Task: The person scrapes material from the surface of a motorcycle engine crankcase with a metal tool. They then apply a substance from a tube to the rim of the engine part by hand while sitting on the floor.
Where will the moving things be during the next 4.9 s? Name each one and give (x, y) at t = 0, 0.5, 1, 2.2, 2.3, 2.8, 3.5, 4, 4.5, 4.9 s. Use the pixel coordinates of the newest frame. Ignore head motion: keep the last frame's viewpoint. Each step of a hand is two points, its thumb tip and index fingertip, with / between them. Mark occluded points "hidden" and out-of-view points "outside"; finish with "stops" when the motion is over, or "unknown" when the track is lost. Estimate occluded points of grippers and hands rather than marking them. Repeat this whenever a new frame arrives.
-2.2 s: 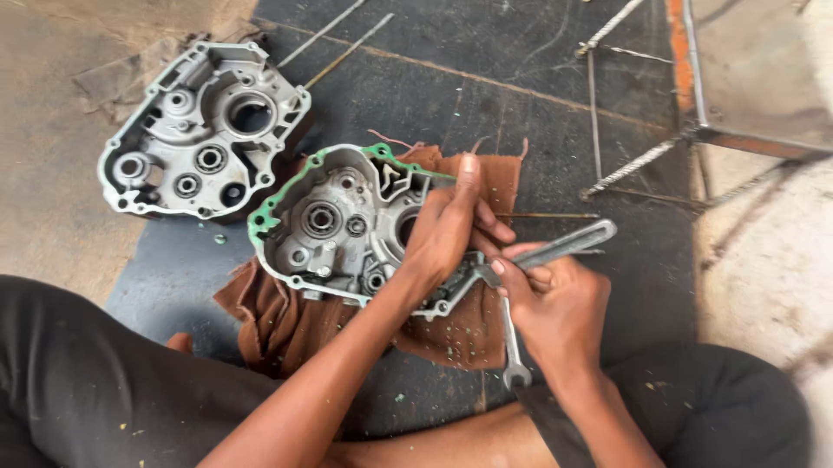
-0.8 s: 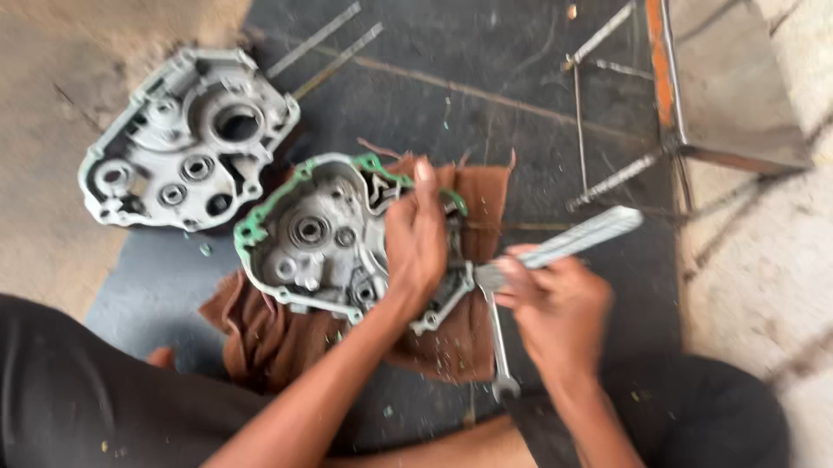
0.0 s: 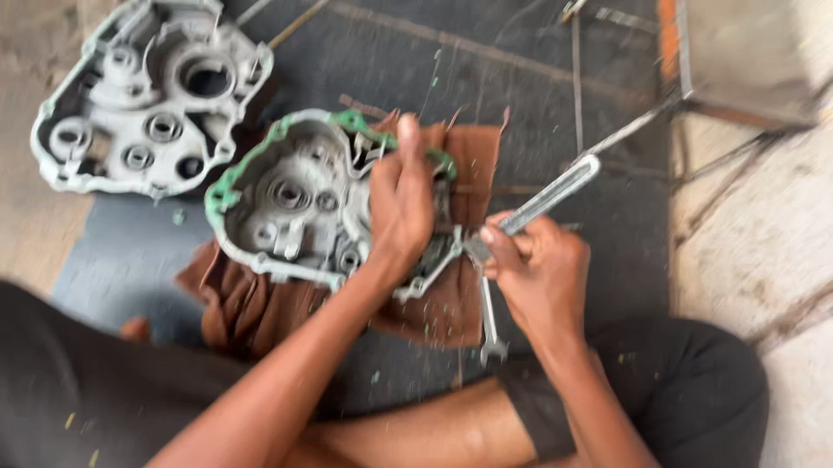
flat metal scraper: (534, 208) (556, 205) (533, 203) (535, 200) (528, 202) (519, 204) (514, 205) (490, 213) (483, 216) (478, 217)
left hand: (406, 131)/(421, 199) (407, 125)/(422, 197) (403, 125)/(420, 196) (396, 127)/(417, 200) (399, 127)/(417, 199) (397, 126)/(414, 194) (404, 127)/(417, 197) (420, 134)/(420, 200) (470, 169)/(443, 213) (466, 173)/(436, 216)
right hand: (493, 234)/(495, 225) (493, 226)/(495, 217) (484, 231)/(488, 225) (484, 226)/(483, 224) (483, 232)/(485, 231) (482, 230)/(482, 230) (474, 233)/(474, 231) (470, 231)/(468, 227) (458, 239)/(461, 239) (452, 242)/(457, 241)

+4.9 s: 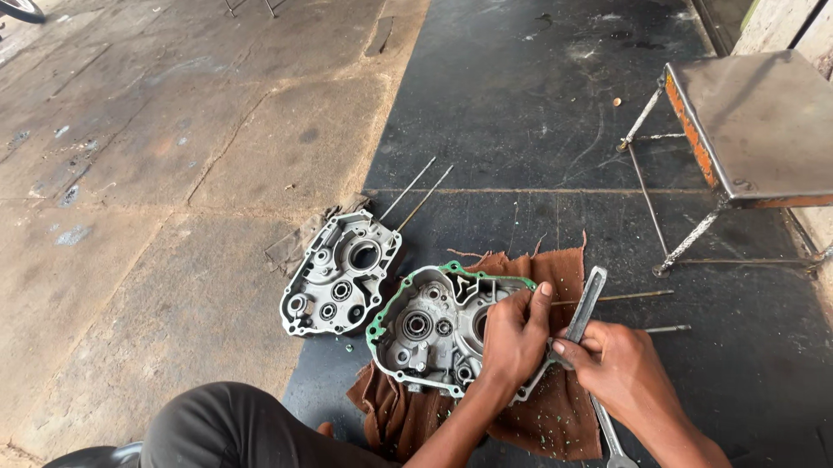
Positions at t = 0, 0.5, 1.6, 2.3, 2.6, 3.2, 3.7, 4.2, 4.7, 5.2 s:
flat metal scraper: (579, 319) (582, 317) (581, 317) (577, 313) (576, 312) (577, 311) (577, 311) (575, 311) (577, 312) (603, 303)
left hand: (547, 286)/(535, 324) (552, 285)/(540, 326) (553, 289)/(543, 331) (550, 286)/(540, 327) (550, 285)/(539, 327) (549, 287)/(541, 329) (550, 287)/(541, 329) (549, 287)/(540, 329) (550, 288)/(540, 330) (531, 277)/(528, 319)
right hand: (557, 344)/(566, 342) (562, 347)/(568, 347) (561, 346)/(567, 347) (558, 343)/(570, 353) (559, 345)/(573, 358) (560, 347)/(574, 358) (560, 347)/(575, 362) (555, 346)/(575, 362) (559, 347)/(576, 362) (568, 340)/(576, 321)

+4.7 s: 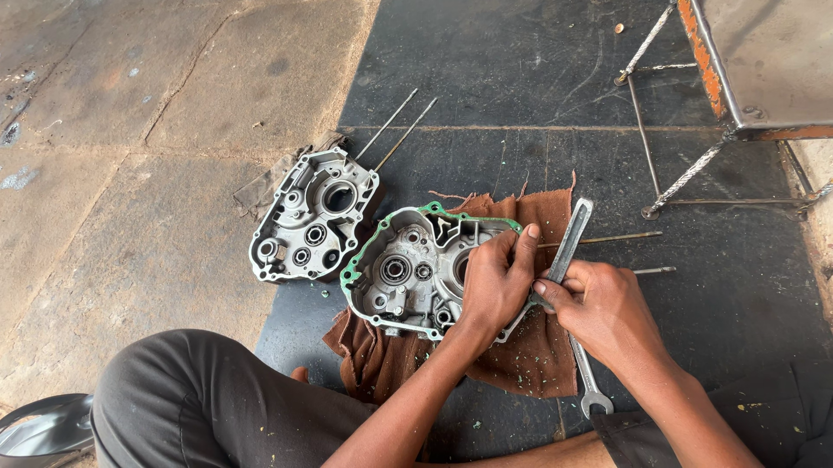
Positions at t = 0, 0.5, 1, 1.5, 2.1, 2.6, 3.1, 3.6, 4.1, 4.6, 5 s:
flat metal scraper: (562, 254) (591, 243) (604, 251) (601, 256) (589, 262) (595, 260) (589, 264) (585, 268) (588, 263) (595, 256) (574, 261)
left hand: (536, 229)/(525, 273) (516, 218)/(512, 263) stops
right hand: (543, 290)/(560, 304) (553, 283)/(562, 263) (570, 263)/(581, 247) (565, 267)/(574, 252) (553, 270)/(562, 256) (553, 270)/(559, 258) (559, 274)/(559, 261) (557, 279)/(560, 268) (557, 277)/(559, 266) (558, 271)/(555, 263) (553, 273)/(552, 268)

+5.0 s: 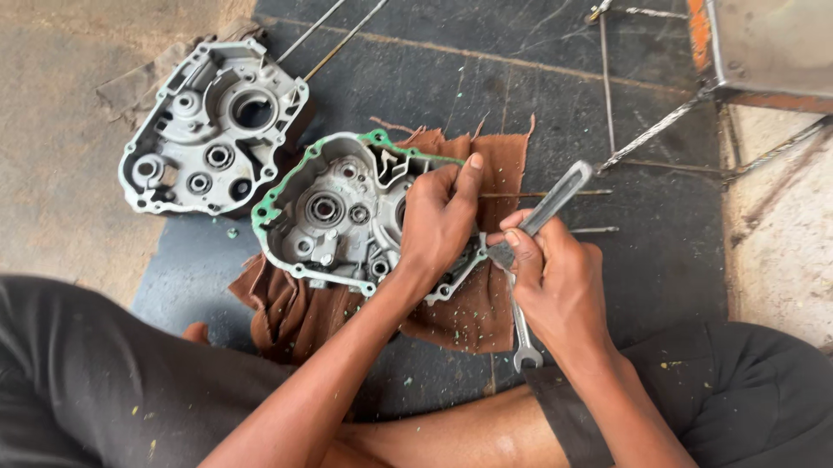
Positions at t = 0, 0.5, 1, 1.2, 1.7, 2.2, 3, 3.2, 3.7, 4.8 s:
flat metal scraper: (540, 214) (559, 199) (560, 199) (561, 199) (542, 205) (532, 211) (534, 213) (535, 212) (548, 208) (549, 218)
right hand: (517, 226)/(514, 219) (519, 216)/(514, 210) (518, 218)/(516, 212) (518, 218)/(515, 212) (508, 230)/(505, 217) (502, 231)/(501, 219) (498, 238)/(496, 226) (495, 240)/(496, 229) (510, 232)/(512, 217) (508, 232)/(508, 223)

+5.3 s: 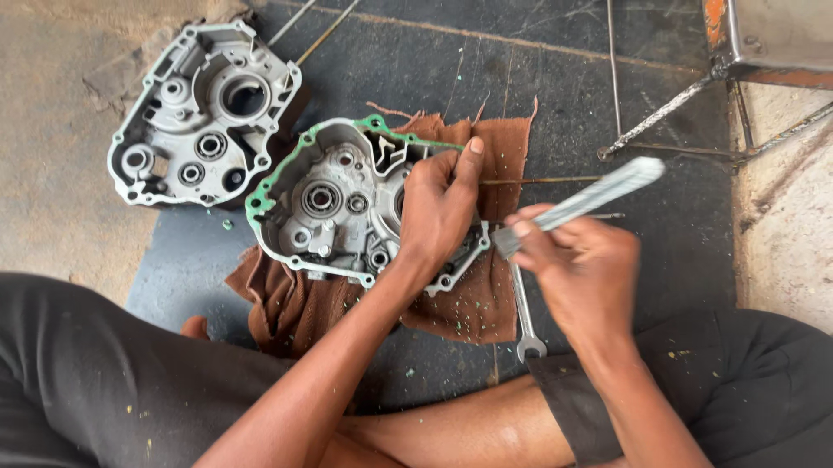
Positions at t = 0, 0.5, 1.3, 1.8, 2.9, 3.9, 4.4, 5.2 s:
flat metal scraper: (578, 204) (590, 210) (580, 209) (585, 204) (569, 191) (562, 192) (568, 211) (546, 175)
left hand: (479, 140)/(467, 196) (477, 141)/(463, 196) (476, 141)/(464, 195) (474, 141)/(464, 197) (470, 137)/(459, 189) (551, 196)/(560, 199) (550, 219)/(558, 218) (532, 184)/(543, 188)
right hand: (520, 226)/(518, 213) (521, 228)/(519, 217) (517, 227)/(516, 215) (511, 226)/(512, 213) (517, 220)/(517, 204) (504, 221)/(500, 218) (510, 233)/(507, 212) (504, 213)/(499, 208)

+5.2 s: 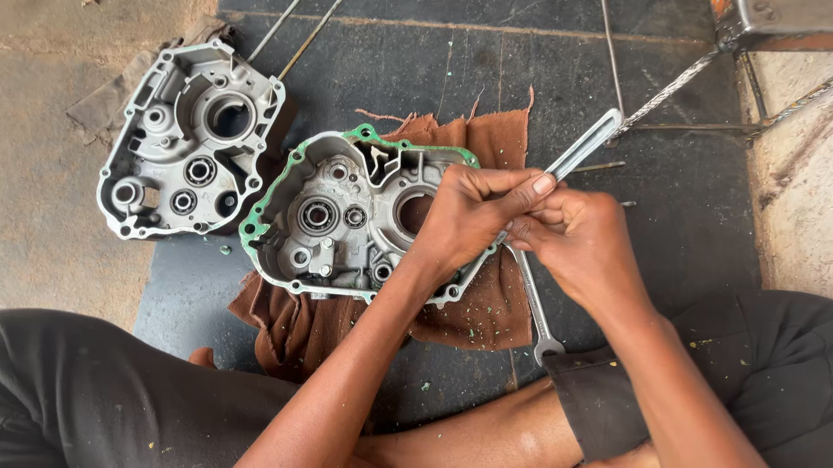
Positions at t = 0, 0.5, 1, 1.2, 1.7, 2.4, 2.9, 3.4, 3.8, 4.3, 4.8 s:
flat metal scraper: (556, 173) (559, 171) (573, 192) (563, 182) (553, 175) (578, 202) (579, 208) (674, 185) (589, 313) (591, 290) (593, 266)
left hand: (542, 186)/(554, 187) (545, 187)/(553, 182) (553, 202)/(561, 197) (548, 199)/(557, 194) (543, 190)/(550, 188) (566, 206)/(553, 218) (555, 203)/(555, 218) (412, 140)/(437, 128) (408, 144)/(432, 140) (410, 163)/(424, 176) (448, 114)/(472, 129)
right hand: (514, 218)/(509, 212) (507, 222)/(503, 217) (506, 235)/(502, 221) (511, 232)/(502, 222) (504, 230)/(495, 219) (508, 243)/(502, 235) (520, 239)/(512, 222) (657, 180)/(639, 193) (587, 250)/(592, 241) (544, 253)/(546, 238) (572, 254)/(562, 225)

